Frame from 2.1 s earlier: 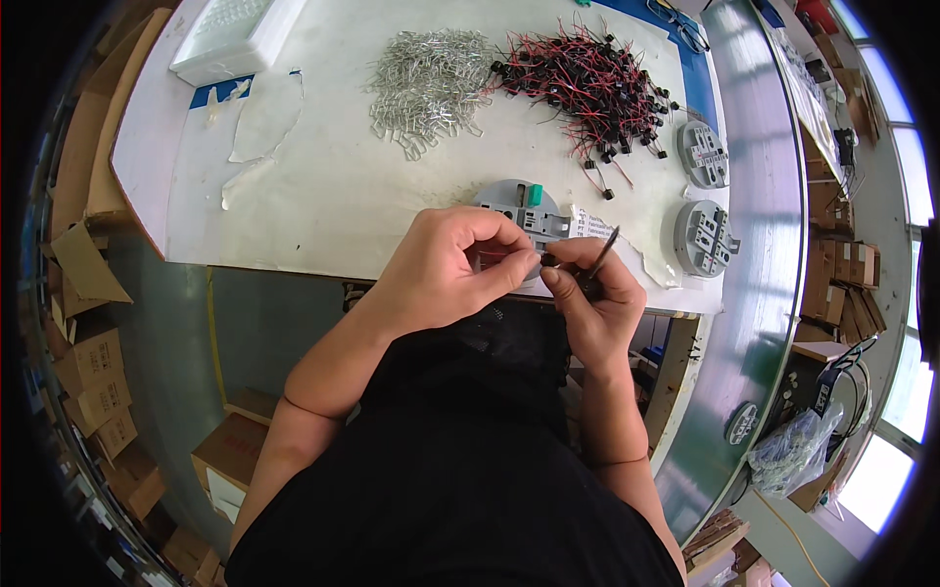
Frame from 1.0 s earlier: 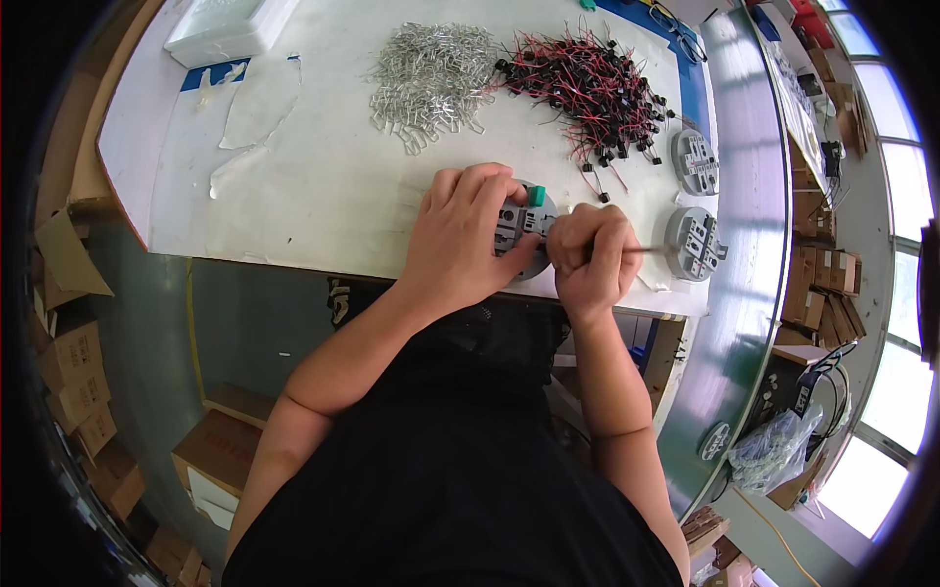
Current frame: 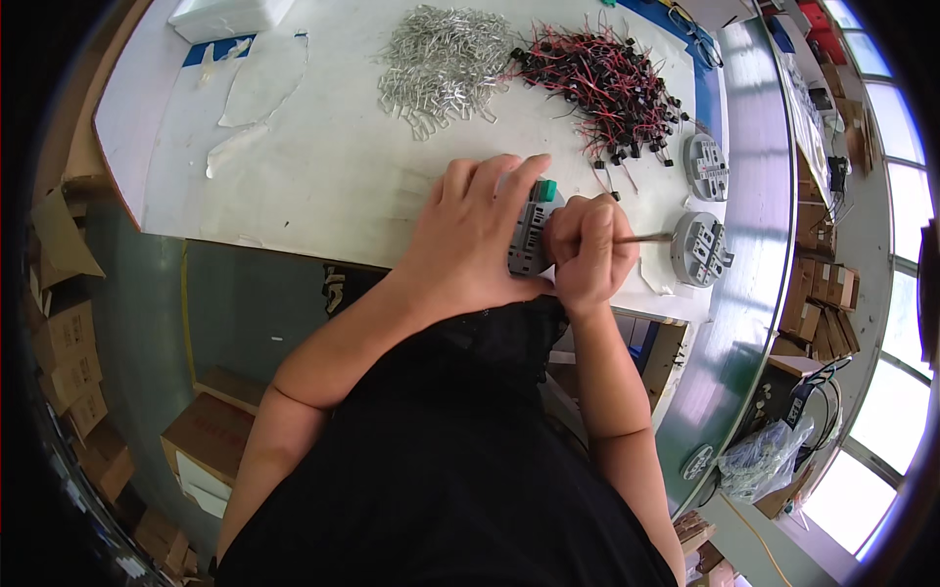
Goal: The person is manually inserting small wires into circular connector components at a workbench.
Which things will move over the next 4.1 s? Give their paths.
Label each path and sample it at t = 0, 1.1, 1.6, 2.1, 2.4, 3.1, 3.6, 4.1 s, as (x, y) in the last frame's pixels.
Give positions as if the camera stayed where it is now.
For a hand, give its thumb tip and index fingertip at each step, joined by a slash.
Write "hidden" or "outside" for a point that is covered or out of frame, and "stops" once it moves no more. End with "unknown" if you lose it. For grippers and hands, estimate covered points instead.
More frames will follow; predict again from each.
gray round connector housing: (529, 229) (549, 221) (550, 221) (550, 223) (552, 223) (554, 219) stops
thin metal hand tool: (617, 239) (549, 234) stops
left hand: (535, 265)/(552, 169) (524, 280)/(529, 163) (527, 279)/(531, 162) (525, 283)/(533, 165) (527, 284)/(528, 165) (527, 282)/(530, 164) (525, 280)/(531, 162) (517, 273)/(531, 160)
right hand: (621, 205)/(578, 234) (560, 242)/(584, 258) (557, 243)/(580, 258) (554, 241)/(576, 254) (572, 245)/(581, 250) (564, 247)/(585, 256) stops

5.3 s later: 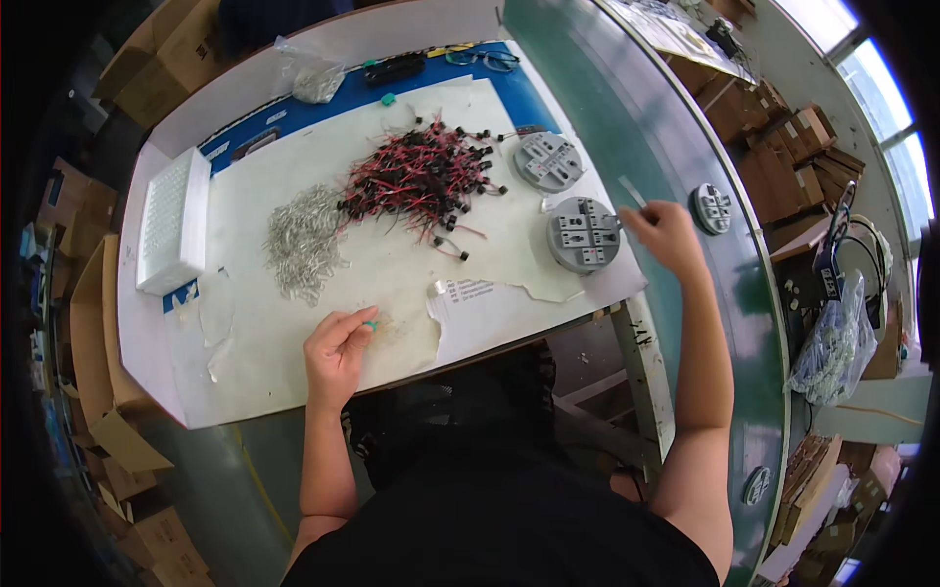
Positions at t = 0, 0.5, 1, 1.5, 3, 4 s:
gray round connector housing: (585, 233) (445, 301) (410, 318) (402, 310) (417, 310) (416, 310)
thin metal hand tool: (640, 204) (492, 266) (510, 245) (479, 276) (451, 317) (459, 297)
small green block: (370, 324) (348, 284) (380, 280) (410, 300) hidden hidden
black buzzer with red and black wires: (464, 255) (471, 260) (477, 264) (441, 319) hidden hidden
left hand: (368, 326)/(371, 309) (396, 332)/(363, 286) (438, 341)/(397, 273) (435, 341)/(422, 305) (427, 320)/(411, 306) (425, 320)/(412, 306)
right hand: (642, 207)/(651, 220) (489, 276)/(509, 278) (483, 265)/(489, 254) (449, 310)/(447, 307) (459, 319)/(449, 306) (419, 289)/(431, 307)

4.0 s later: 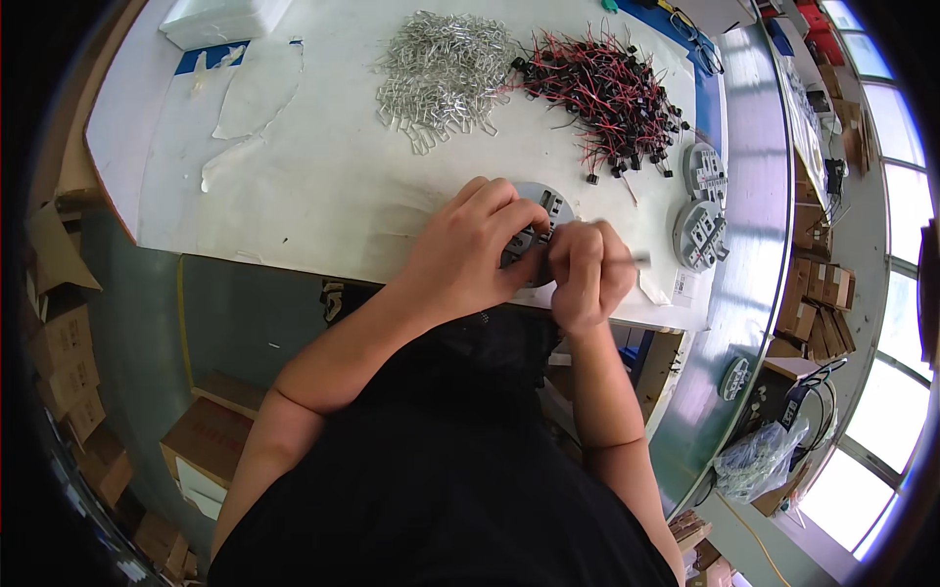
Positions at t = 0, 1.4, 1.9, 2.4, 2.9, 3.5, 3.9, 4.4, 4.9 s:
thin metal hand tool: (617, 261) (580, 171) (566, 184) (591, 177) (628, 188) (621, 250) (553, 268) (545, 251) (537, 251)
small green block: hidden (516, 219) (518, 212) (549, 212) (553, 212) hidden hidden hidden hidden
left hand: (536, 249)/(537, 228) (512, 232)/(531, 200) (510, 230)/(525, 196) (538, 224)/(557, 195) (546, 252)/(580, 178) (527, 289)/(540, 179) (512, 293)/(526, 170) stops
right hand: (584, 227)/(565, 245) (553, 193)/(565, 197) (550, 205)/(555, 214) (571, 191)/(562, 204) (617, 194)/(582, 205) (627, 255)/(597, 267) (558, 271)/(582, 287) (555, 257)/(572, 274) (549, 256)/(561, 272)

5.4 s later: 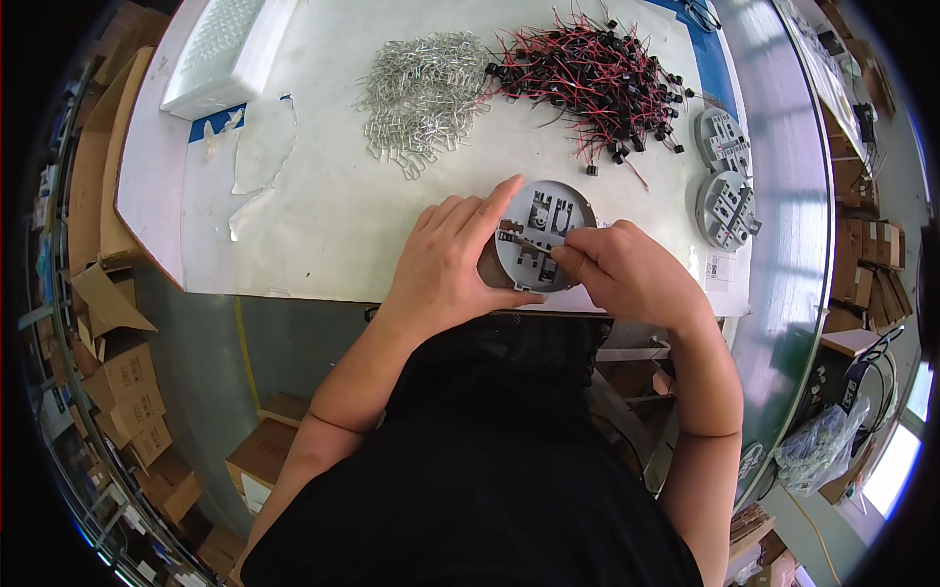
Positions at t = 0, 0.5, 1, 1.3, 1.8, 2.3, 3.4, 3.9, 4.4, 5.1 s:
gray round connector housing: (543, 236) (543, 236) (545, 235) (541, 236) (555, 236) (667, 272) (827, 325) stops
gray round connector housing: (727, 211) (727, 211) (727, 211) (727, 211) (727, 211) (727, 211) (688, 196) (510, 242) (532, 252) (528, 236)
thin metal hand tool: (548, 252) (536, 244) (536, 243) (533, 244) (551, 239) (584, 293) (731, 214) (591, 145) (644, 221) (623, 260)
small green block: hidden hidden hidden hidden hidden hidden (435, 234) (483, 202) (538, 212) (528, 262)
black buzzer with red and black wires: (592, 170) (592, 170) (592, 170) (592, 170) (592, 170) (592, 170) (592, 170) (590, 208) (586, 248) (561, 269)
right hand: (559, 257)/(575, 270) (547, 251)/(563, 265) (548, 252)/(570, 269) (547, 253)/(567, 268) (553, 258)/(572, 260) (594, 248)/(621, 233) (722, 220)/(726, 231) (575, 172)/(590, 170) (591, 229)/(588, 226) (561, 272)/(560, 249)

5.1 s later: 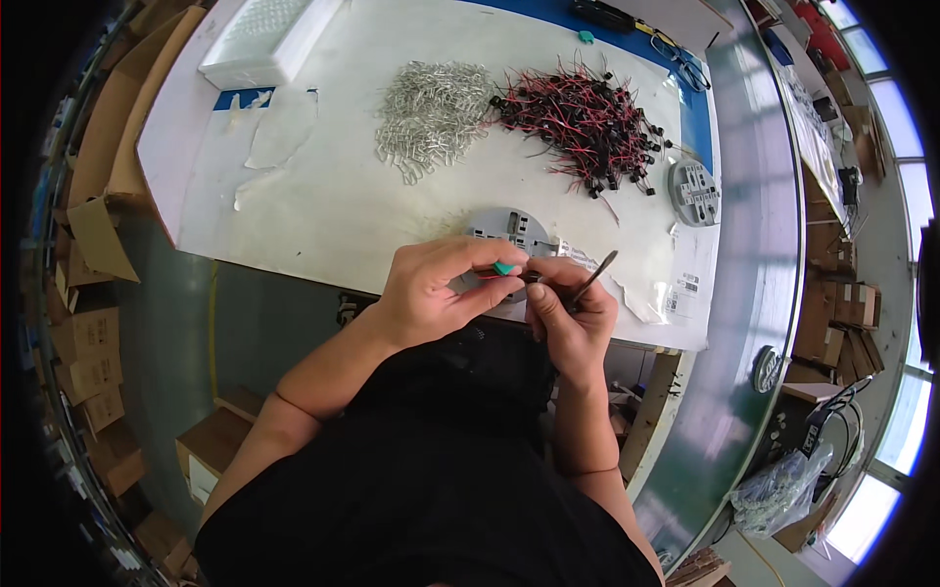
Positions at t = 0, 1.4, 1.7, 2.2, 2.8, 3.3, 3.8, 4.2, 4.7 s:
thin metal hand tool: (589, 280) (620, 272) (589, 286) (475, 132) (548, 144) (563, 183) (569, 192) (563, 197) (582, 199)
small green block: (504, 269) (526, 243) (528, 242) (461, 246) (466, 225) (502, 211) (502, 215) (504, 211) (468, 204)
left hand: (513, 281)/(516, 249) (527, 268)/(538, 234) (530, 271)/(538, 235) (468, 257)/(470, 235) (477, 231)/(479, 212) (507, 288)/(506, 195) (509, 296)/(505, 199) (511, 298)/(507, 196) (495, 246)/(479, 188)
right hand: (531, 285)/(533, 264) (627, 247)/(576, 271) (573, 244)/(543, 265) (476, 159)/(485, 151) (521, 166)/(524, 153) (537, 217)/(544, 213) (548, 218)/(559, 219) (539, 223)/(553, 222) (559, 214)/(552, 226)

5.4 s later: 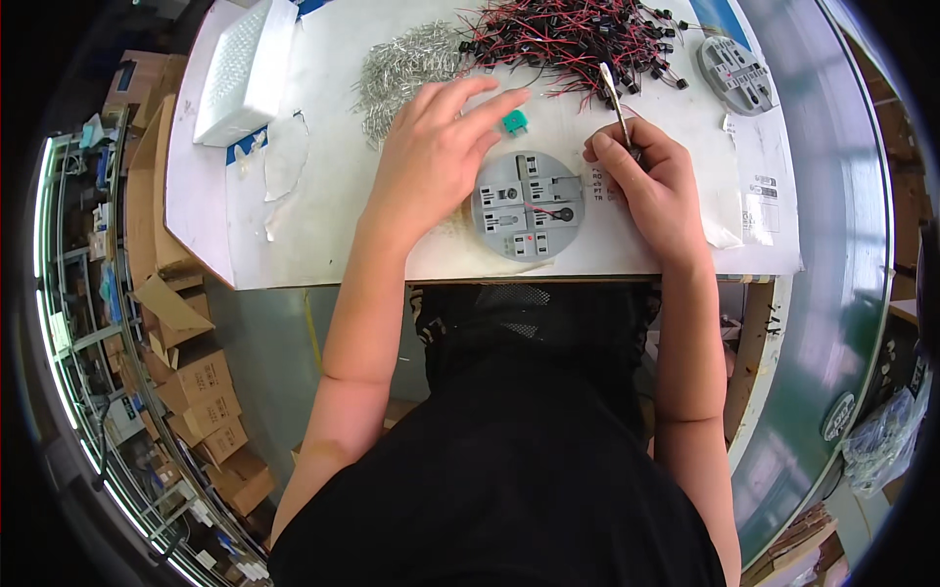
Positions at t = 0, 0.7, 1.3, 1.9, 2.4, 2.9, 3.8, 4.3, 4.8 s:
gray round connector housing: (529, 205) (529, 205) (529, 205) (540, 210) (514, 187) (537, 179) (555, 186) (546, 167) (591, 167)
thin metal hand tool: (621, 122) (625, 121) (630, 122) (636, 127) (652, 115) (583, 137) (570, 197) (618, 217) (668, 187)
small green block: (514, 120) (475, 160) (530, 156) (533, 169) hidden hidden hidden (504, 169) (564, 134)
black buzzer with red and black wires: (564, 214) (564, 214) (564, 214) (566, 217) hidden hidden hidden hidden (607, 182)
left hand: (499, 132)/(512, 105) (468, 174)/(467, 137) (527, 174)/(535, 124) (538, 238)/(561, 142) (536, 249)/(483, 148) (549, 242)/(500, 118) (557, 256)/(519, 127) (537, 219)/(512, 102) (560, 146)/(551, 101)
right hand: (596, 140)/(593, 152) (597, 146)/(592, 152) (600, 144)/(598, 152) (609, 145)/(601, 151) (632, 126)/(607, 122) (605, 159)/(591, 149) (584, 221)/(605, 211) (572, 229)/(583, 185) (640, 180)/(628, 180)

